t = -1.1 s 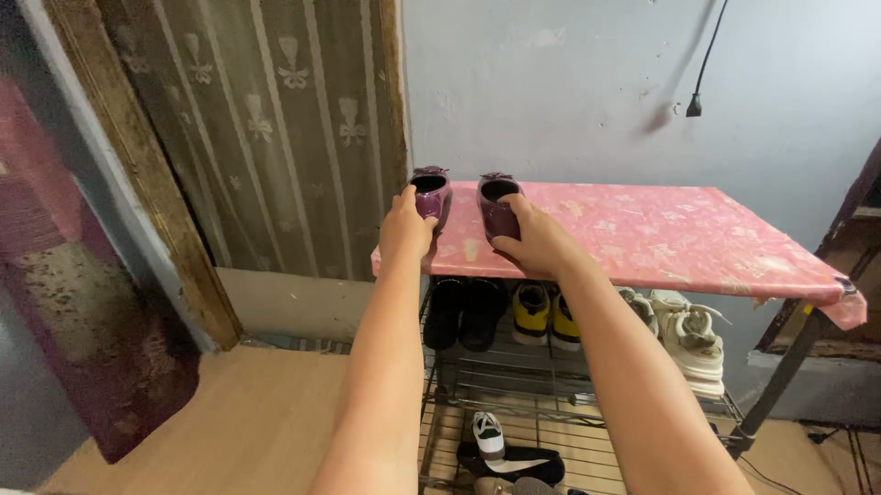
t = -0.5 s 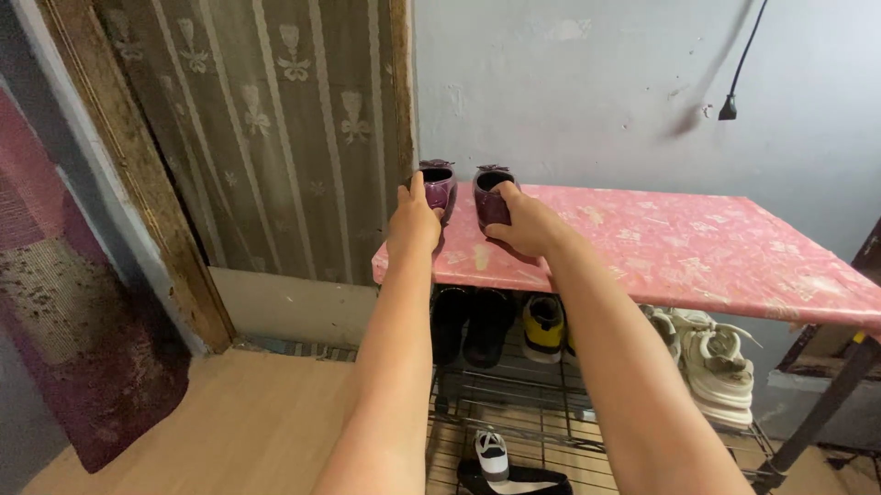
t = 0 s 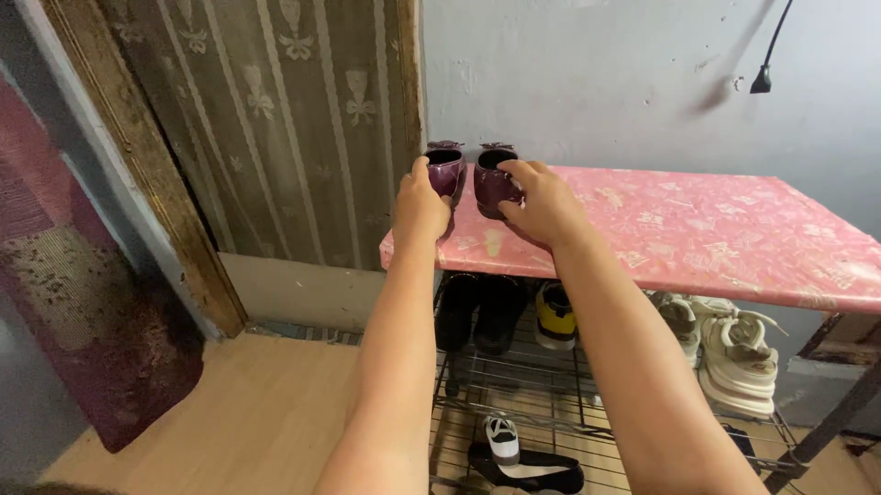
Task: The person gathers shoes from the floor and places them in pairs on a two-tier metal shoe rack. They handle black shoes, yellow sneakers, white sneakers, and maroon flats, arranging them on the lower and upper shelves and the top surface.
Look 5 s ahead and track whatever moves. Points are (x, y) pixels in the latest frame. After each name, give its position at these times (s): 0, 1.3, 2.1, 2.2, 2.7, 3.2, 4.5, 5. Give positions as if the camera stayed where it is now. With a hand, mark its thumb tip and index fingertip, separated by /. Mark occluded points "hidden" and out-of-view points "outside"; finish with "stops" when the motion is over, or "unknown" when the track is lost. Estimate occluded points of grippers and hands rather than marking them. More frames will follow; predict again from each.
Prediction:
left hand: (445, 199)/(424, 161) (448, 199)/(416, 174) (442, 208)/(418, 165) (444, 210)/(419, 165) (451, 199)/(429, 158) (442, 199)/(427, 167) (429, 198)/(421, 193) (439, 225)/(439, 238)
right hand: (504, 205)/(501, 166) (507, 202)/(497, 165) (504, 222)/(482, 176) (505, 221)/(485, 175) (500, 209)/(501, 180) (496, 202)/(508, 199) (469, 237)/(499, 224) (478, 270)/(499, 264)

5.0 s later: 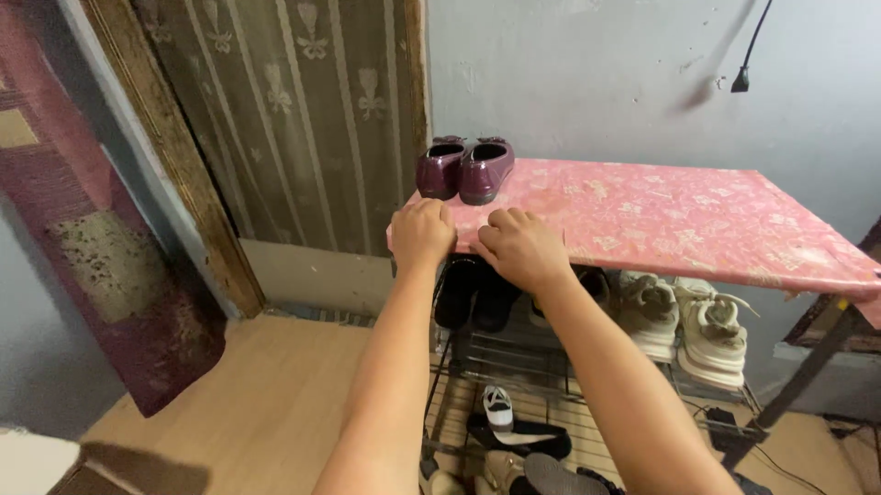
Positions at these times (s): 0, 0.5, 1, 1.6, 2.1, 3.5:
left hand: (440, 206)/(439, 218) (455, 288)/(443, 235) (472, 405)/(459, 346) outside/(489, 479) outside outside
right hand: (473, 246)/(492, 241) (501, 310)/(492, 246) (554, 396)/(540, 367) outside/(596, 471) outside outside

